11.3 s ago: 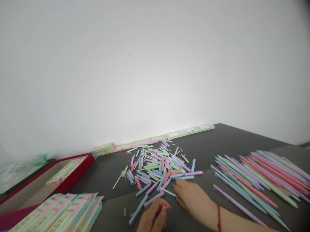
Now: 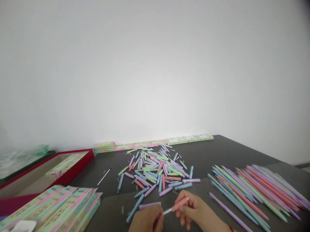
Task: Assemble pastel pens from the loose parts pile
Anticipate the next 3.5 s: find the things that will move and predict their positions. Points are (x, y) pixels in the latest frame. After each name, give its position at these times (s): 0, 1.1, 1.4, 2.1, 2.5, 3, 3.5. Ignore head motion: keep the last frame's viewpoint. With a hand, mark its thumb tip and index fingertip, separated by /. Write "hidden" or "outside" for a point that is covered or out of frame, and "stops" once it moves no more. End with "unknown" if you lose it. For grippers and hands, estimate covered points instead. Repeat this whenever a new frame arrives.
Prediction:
pink pen barrel: hidden (167, 225) (167, 228) (166, 226) (169, 229) (171, 230) (162, 219)
pink pen tip section: (181, 204) (176, 225) (177, 227) (179, 224) (174, 229) (176, 231) (145, 194)
left hand: (158, 215)/(159, 224) (166, 228)/(166, 224) (167, 230)/(166, 229) (167, 231)/(165, 229) (167, 231)/outside (164, 230)/outside (146, 187)/(155, 200)
right hand: (176, 205)/(176, 206) (176, 221)/(179, 231) (175, 222)/outside (175, 229)/(179, 229) (174, 230)/outside outside (170, 231)/outside

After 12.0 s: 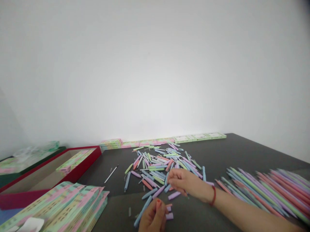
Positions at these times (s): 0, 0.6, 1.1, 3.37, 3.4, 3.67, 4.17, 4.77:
pink pen barrel: (158, 204) (164, 211) (170, 218) (163, 205) (163, 205) (163, 205) (162, 204) (166, 208)
thin pink pen plunger: hidden hidden hidden (185, 204) (185, 204) (180, 206) (179, 208) (176, 212)
left hand: (162, 201)/(163, 214) (173, 214)/(168, 226) (176, 219)/(171, 230) (170, 206)/(167, 214) (170, 206)/(167, 214) (170, 206)/(167, 214) (168, 204)/(166, 214) (173, 210)/(169, 220)
right hand: (168, 178)/(169, 183) (183, 219)/(174, 212) (181, 223)/outside (182, 204)/(174, 208) (182, 205)/(173, 208) (180, 207)/(169, 211) (178, 211)/(171, 219) (180, 216)/(178, 214)

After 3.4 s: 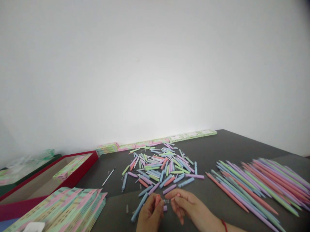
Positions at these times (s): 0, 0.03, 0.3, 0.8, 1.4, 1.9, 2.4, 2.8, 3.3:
pink pen barrel: (158, 200) (158, 200) (158, 200) (157, 199) (161, 203) (164, 218) (165, 225) (172, 222) (171, 221)
thin pink pen plunger: (176, 197) (176, 197) (173, 199) (172, 201) (170, 205) (172, 203) (174, 204) (173, 211) (175, 207)
left hand: (164, 200)/(162, 208) (164, 200)/(162, 208) (163, 200)/(162, 208) (162, 199)/(161, 208) (166, 204)/(164, 214) (169, 203)/(172, 221) (169, 208)/(179, 227) (175, 223)/(176, 221) (174, 217)/(176, 222)
right hand: (173, 197)/(167, 201) (173, 197)/(166, 201) (172, 199)/(163, 205) (171, 203)/(165, 212) (173, 208)/(172, 207) (172, 201)/(173, 202) (180, 202)/(176, 205) (178, 209)/(176, 217) (179, 204)/(178, 210)

